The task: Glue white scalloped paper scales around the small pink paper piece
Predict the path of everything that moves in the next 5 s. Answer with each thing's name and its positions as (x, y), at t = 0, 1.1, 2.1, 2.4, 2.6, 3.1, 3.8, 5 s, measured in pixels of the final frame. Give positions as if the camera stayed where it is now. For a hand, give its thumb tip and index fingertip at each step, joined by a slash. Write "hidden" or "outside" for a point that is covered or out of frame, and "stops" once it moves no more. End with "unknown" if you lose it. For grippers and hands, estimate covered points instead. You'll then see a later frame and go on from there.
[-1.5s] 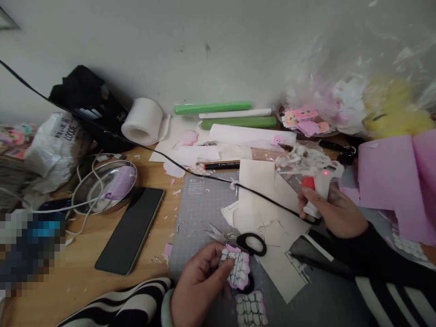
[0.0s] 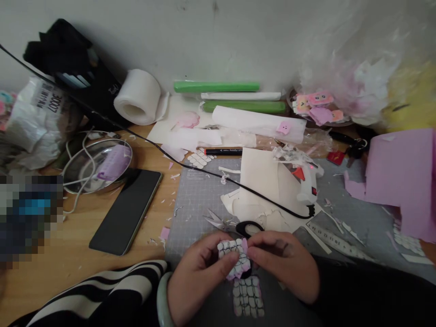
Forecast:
pink paper piece with white scalloped scales: (235, 256) (235, 259) (233, 265) (230, 257) (229, 256) (230, 257) (230, 254) (231, 261)
left hand: (241, 253)/(239, 256) (244, 260)/(238, 265) (240, 266)/(235, 272) (237, 259)/(233, 265) (238, 257)/(235, 262) (236, 256)/(234, 262) (237, 254)/(237, 261) (236, 252)/(234, 263)
right hand: (244, 249)/(242, 255) (247, 250)/(246, 256) (243, 270)/(243, 268) (244, 255)/(245, 262) (243, 269)/(245, 271) (243, 275)/(243, 273) (243, 266)/(245, 268) (241, 267)/(242, 274)

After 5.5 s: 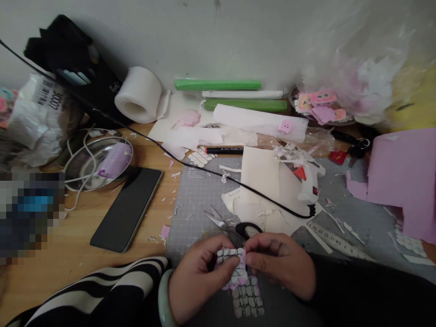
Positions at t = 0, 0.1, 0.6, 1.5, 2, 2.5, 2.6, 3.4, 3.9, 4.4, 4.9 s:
pink paper piece with white scalloped scales: (233, 266) (234, 268) (237, 272) (242, 276) (246, 283) (245, 290) (247, 289) (244, 289) (241, 275) (246, 265) (249, 272)
left hand: (238, 258)/(233, 266) (239, 261)/(233, 268) (240, 255)/(239, 267) (243, 263)/(234, 273) (245, 271)/(235, 281) (244, 260)/(236, 283) (242, 260)/(236, 281) (237, 261)/(235, 274) (235, 247)/(233, 264) (243, 259)/(232, 267) (241, 256)/(237, 269)
right hand: (240, 256)/(240, 259) (240, 260)/(241, 259) (241, 260)/(243, 263) (242, 260)/(245, 260) (242, 265)/(246, 267) (246, 269)/(248, 270) (247, 268)/(249, 268) (246, 264)/(247, 267) (241, 262)/(250, 260) (254, 249)/(252, 252) (251, 261)/(252, 258)

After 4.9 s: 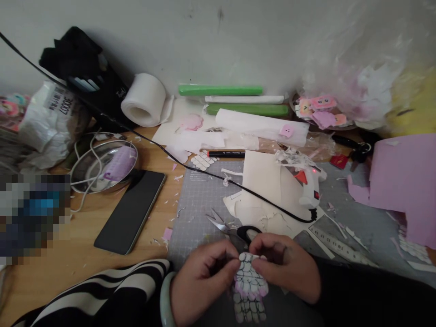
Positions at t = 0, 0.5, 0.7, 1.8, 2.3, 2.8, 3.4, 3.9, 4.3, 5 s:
pink paper piece with white scalloped scales: (250, 276) (249, 279) (251, 285) (246, 273) (248, 271) (246, 269) (245, 286) (242, 281) (241, 267) (235, 256)
left hand: (242, 260)/(239, 273) (244, 259)/(239, 277) (243, 255)/(238, 274) (238, 252)/(235, 266) (242, 259)/(232, 267) (234, 246)/(237, 265) (251, 282)/(239, 282) (248, 271)/(241, 275) (246, 268)/(240, 267) (246, 255)/(238, 258)
right hand: (252, 265)/(253, 262) (248, 267)/(251, 267) (250, 273)/(252, 269) (251, 275)/(252, 272) (252, 269)/(254, 272) (247, 266)/(252, 269) (246, 277)/(250, 279) (247, 267)/(251, 274) (249, 257)/(253, 266) (305, 189)/(313, 204)

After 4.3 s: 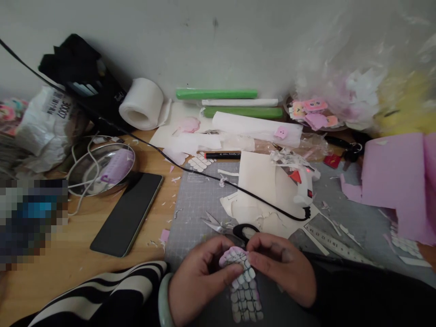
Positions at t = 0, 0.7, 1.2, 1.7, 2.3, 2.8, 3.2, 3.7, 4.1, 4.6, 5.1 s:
pink paper piece with white scalloped scales: (238, 264) (232, 253) (228, 247) (227, 245) (228, 246) (227, 246) (227, 247) (228, 247) stops
white hot glue gun: (302, 174) (305, 172) (363, 170) (310, 232) (296, 239) (298, 238) (300, 237) (302, 236) (303, 240) (310, 223) (309, 178)
left hand: (243, 265)/(237, 265) (242, 252)/(235, 256) (234, 243)/(230, 252) (231, 239)/(229, 246) (231, 240)/(230, 247) (232, 240)/(232, 244) (231, 242)/(230, 249) (232, 242)/(230, 247) (232, 242)/(231, 248) (231, 241)/(230, 250) (234, 245)/(233, 251)
right hand: (246, 254)/(249, 263) (300, 188)/(308, 202) (326, 198)/(330, 202) (287, 239)/(303, 230) (282, 236)/(300, 234) (286, 234)/(301, 233) (291, 230)/(303, 232) (287, 228)/(305, 231) (291, 228)/(304, 233) (292, 224)/(300, 221) (301, 185)/(309, 204)

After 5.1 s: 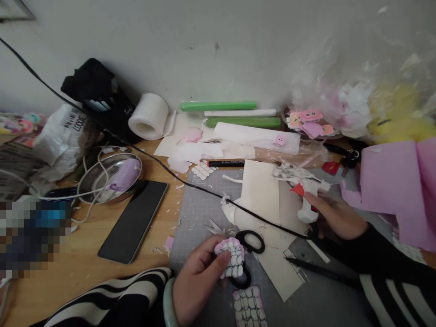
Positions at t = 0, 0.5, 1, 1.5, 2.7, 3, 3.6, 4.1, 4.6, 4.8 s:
pink paper piece with white scalloped scales: (232, 256) (238, 264) (241, 270) (238, 272) (236, 275) (237, 275) (238, 280) stops
left hand: (236, 250)/(235, 257) (241, 258)/(242, 263) (247, 269)/(244, 271) (245, 269)/(243, 278) (243, 270)/(241, 278) (243, 274)/(241, 280) (244, 276)/(242, 286) (244, 275)/(241, 288) stops
right hand: (300, 192)/(308, 211) (255, 275)/(249, 272) (252, 270)/(252, 275) (250, 276)/(250, 283) (251, 282)/(244, 281) (254, 279)/(250, 283) (254, 284)/(252, 288) (255, 286)/(251, 290) (249, 279)/(244, 283) (250, 282)/(245, 285)

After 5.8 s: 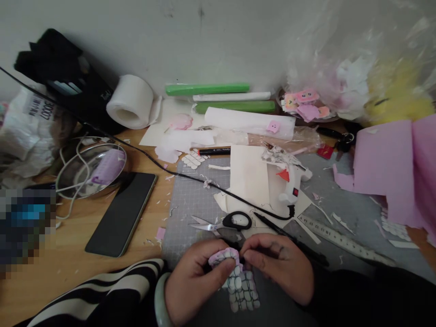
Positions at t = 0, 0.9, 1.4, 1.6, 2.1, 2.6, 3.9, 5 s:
right hand: (242, 255)/(240, 263) (239, 268)/(237, 270) (243, 259)/(242, 264) (241, 259)/(240, 264) (240, 267)/(240, 270) (240, 265)/(239, 270) (241, 262)/(241, 266) (241, 265)/(239, 270)

